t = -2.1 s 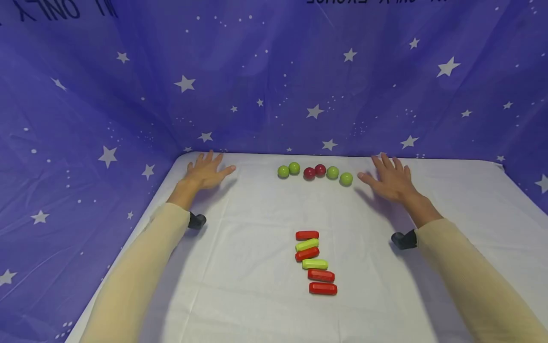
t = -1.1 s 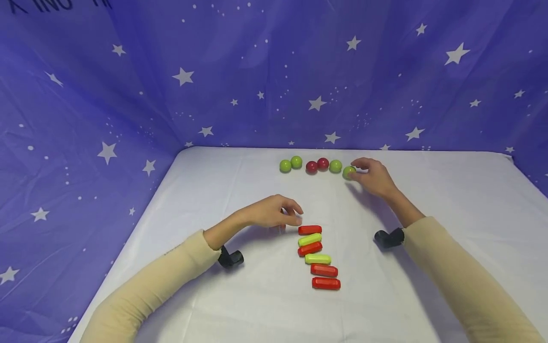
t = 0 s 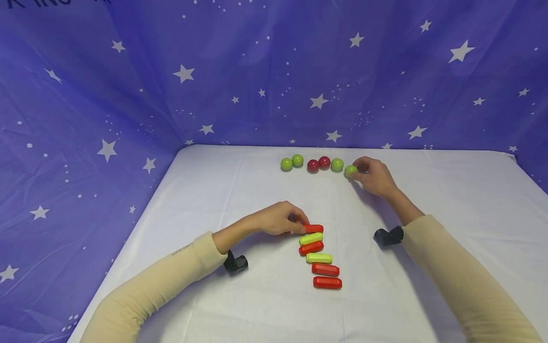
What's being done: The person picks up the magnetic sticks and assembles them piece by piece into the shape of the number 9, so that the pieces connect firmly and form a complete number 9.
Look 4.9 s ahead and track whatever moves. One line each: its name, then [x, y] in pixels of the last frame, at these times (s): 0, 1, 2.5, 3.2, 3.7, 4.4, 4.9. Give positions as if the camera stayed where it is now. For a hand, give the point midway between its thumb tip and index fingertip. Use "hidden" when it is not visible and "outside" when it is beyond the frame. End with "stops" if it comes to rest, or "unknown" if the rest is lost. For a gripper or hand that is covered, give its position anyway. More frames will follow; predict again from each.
green magnetic ball: [351, 171] [335, 196] stops
red magnetic stick: [312, 229] [311, 228] [311, 217] [312, 204] [312, 200] [315, 198] [319, 198]
left hand: [305, 232] [305, 231] [305, 219] [306, 205] [307, 201] [310, 199] [315, 199]
right hand: [353, 170] [336, 196] stops

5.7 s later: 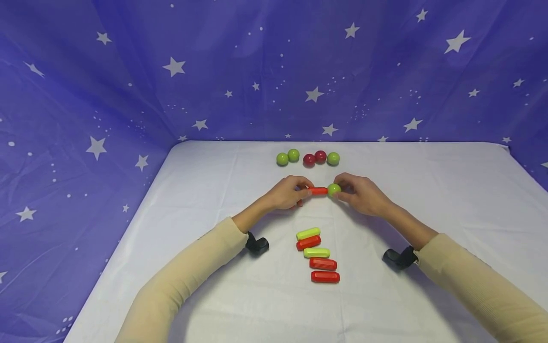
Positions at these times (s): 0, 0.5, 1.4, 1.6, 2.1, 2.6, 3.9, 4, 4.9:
green magnetic ball: [283, 159] [283, 159] [283, 159] [283, 159] [283, 159] [282, 158] [282, 164] [283, 165] [295, 185]
left hand: [312, 192] [312, 192] [304, 181] [293, 169] [278, 155] [284, 156] [283, 162] [283, 162] [295, 184]

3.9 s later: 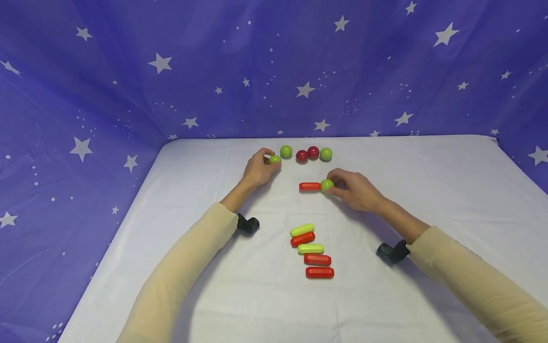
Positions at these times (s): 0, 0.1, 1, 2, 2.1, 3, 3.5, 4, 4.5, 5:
green magnetic ball: [275, 161] [276, 162] [288, 182] [290, 187] stops
left hand: [276, 159] [276, 159] [288, 181] [291, 187] [292, 187] [293, 186] [291, 184] [295, 204] [306, 231] [296, 223]

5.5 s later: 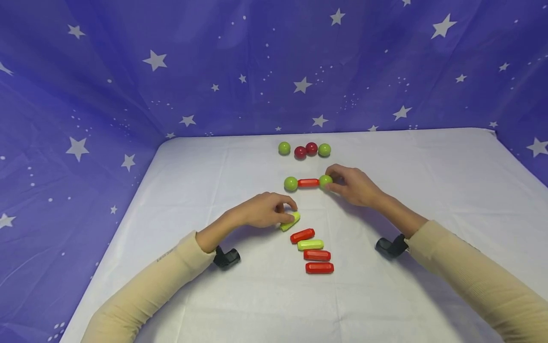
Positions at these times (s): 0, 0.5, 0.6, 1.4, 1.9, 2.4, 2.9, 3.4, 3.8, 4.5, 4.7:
yellow magnetic stick: [290, 221] [289, 219] [286, 214] [290, 207] [291, 201] stops
left hand: [294, 218] [291, 217] [290, 213] [292, 203] [291, 195] [291, 194] [290, 194] [289, 194] [286, 190] [271, 155] [271, 149]

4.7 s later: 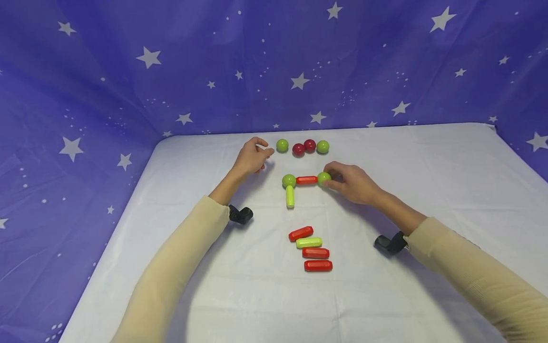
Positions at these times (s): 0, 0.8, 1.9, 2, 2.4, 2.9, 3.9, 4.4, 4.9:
green magnetic ball: [283, 146] [282, 145] [280, 149] [280, 149] [281, 151] [277, 159] [279, 184] [286, 204] [290, 211]
left hand: [269, 147] [282, 143] [280, 145] [280, 146] [280, 149] [278, 156] [281, 182] [288, 204] [290, 213]

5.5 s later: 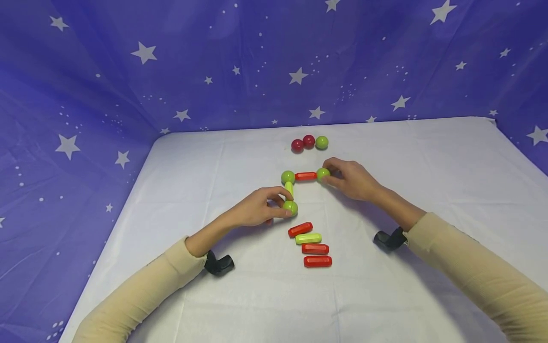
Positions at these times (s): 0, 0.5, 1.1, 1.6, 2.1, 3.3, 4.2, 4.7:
red magnetic stick: [300, 230] [300, 230] [300, 230] [300, 230] [300, 230] [306, 226] [312, 215] [308, 208]
right hand: [322, 176] [322, 176] [322, 175] [322, 175] [323, 180] [310, 223] [315, 218] [312, 211]

